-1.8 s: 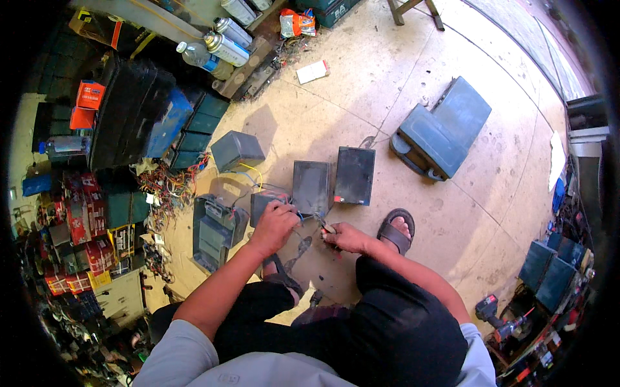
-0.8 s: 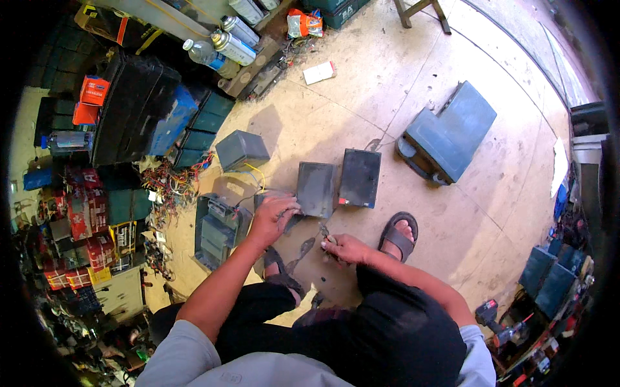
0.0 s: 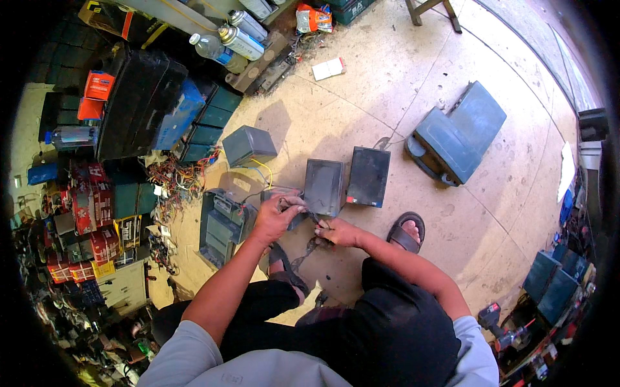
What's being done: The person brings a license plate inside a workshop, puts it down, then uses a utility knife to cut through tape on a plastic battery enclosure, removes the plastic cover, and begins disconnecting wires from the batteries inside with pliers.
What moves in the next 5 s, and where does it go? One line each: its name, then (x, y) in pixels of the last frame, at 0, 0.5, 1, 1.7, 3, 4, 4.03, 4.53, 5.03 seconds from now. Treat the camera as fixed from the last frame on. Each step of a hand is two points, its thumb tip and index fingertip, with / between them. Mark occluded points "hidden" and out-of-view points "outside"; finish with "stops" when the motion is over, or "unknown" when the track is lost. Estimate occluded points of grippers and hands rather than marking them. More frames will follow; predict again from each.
pliers: (319, 223) (320, 225) (319, 224) (321, 224) (321, 225) (322, 226) (322, 226) (326, 234) (435, 192)
bunch of battery wires: (283, 200) (283, 201) (283, 201) (284, 201) (283, 201) (283, 201) (283, 200) (257, 182) (196, 194)
left hand: (300, 209)/(302, 206) (299, 210)/(301, 207) (298, 210)/(300, 206) (299, 210)/(302, 206) (300, 210)/(302, 206) (301, 209)/(303, 205) (301, 209)/(303, 205) (273, 184)/(278, 182) (199, 189)/(203, 181)
right hand: (316, 232)/(320, 236) (317, 235)/(322, 239) (316, 233)/(323, 238) (317, 232)/(323, 235) (318, 235)/(325, 242) (316, 233)/(323, 243) (316, 233)/(323, 241) (323, 240)/(331, 243) (424, 207)/(417, 212)

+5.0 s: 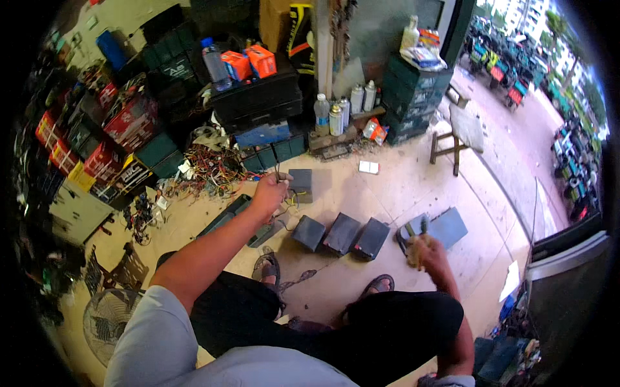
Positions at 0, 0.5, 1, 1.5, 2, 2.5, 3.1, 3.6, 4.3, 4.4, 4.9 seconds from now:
pliers: (423, 232) (355, 211) (322, 227) (314, 235) (316, 274) (317, 254) (331, 229) (330, 198) (321, 212) stops
bunch of battery wires: (282, 184) (267, 184) (271, 173) (273, 169) (293, 199) (296, 197) (270, 177) (280, 203) (296, 212) stops
dark gray battery: (308, 233) (308, 233) (309, 233) (301, 235) (305, 252) (298, 236) stops
left hand: (288, 182)/(292, 180) (276, 175)/(280, 175) (273, 164)/(277, 165) (273, 164)/(275, 164) (296, 205)/(297, 206) (302, 199)/(303, 200) (272, 169)/(272, 170) (275, 198)/(275, 197) (290, 218)/(297, 210) (289, 219)/(298, 210) (288, 223)/(298, 211)
right hand: (417, 238)/(411, 244) (357, 228)/(363, 227) (308, 243)/(325, 222) (293, 244)/(318, 238) (302, 277)/(321, 274) (310, 254)/(314, 254) (324, 234)/(327, 236) (331, 205)/(336, 205) (328, 218)/(326, 216) (327, 217)/(325, 215) (322, 211)/(331, 213)

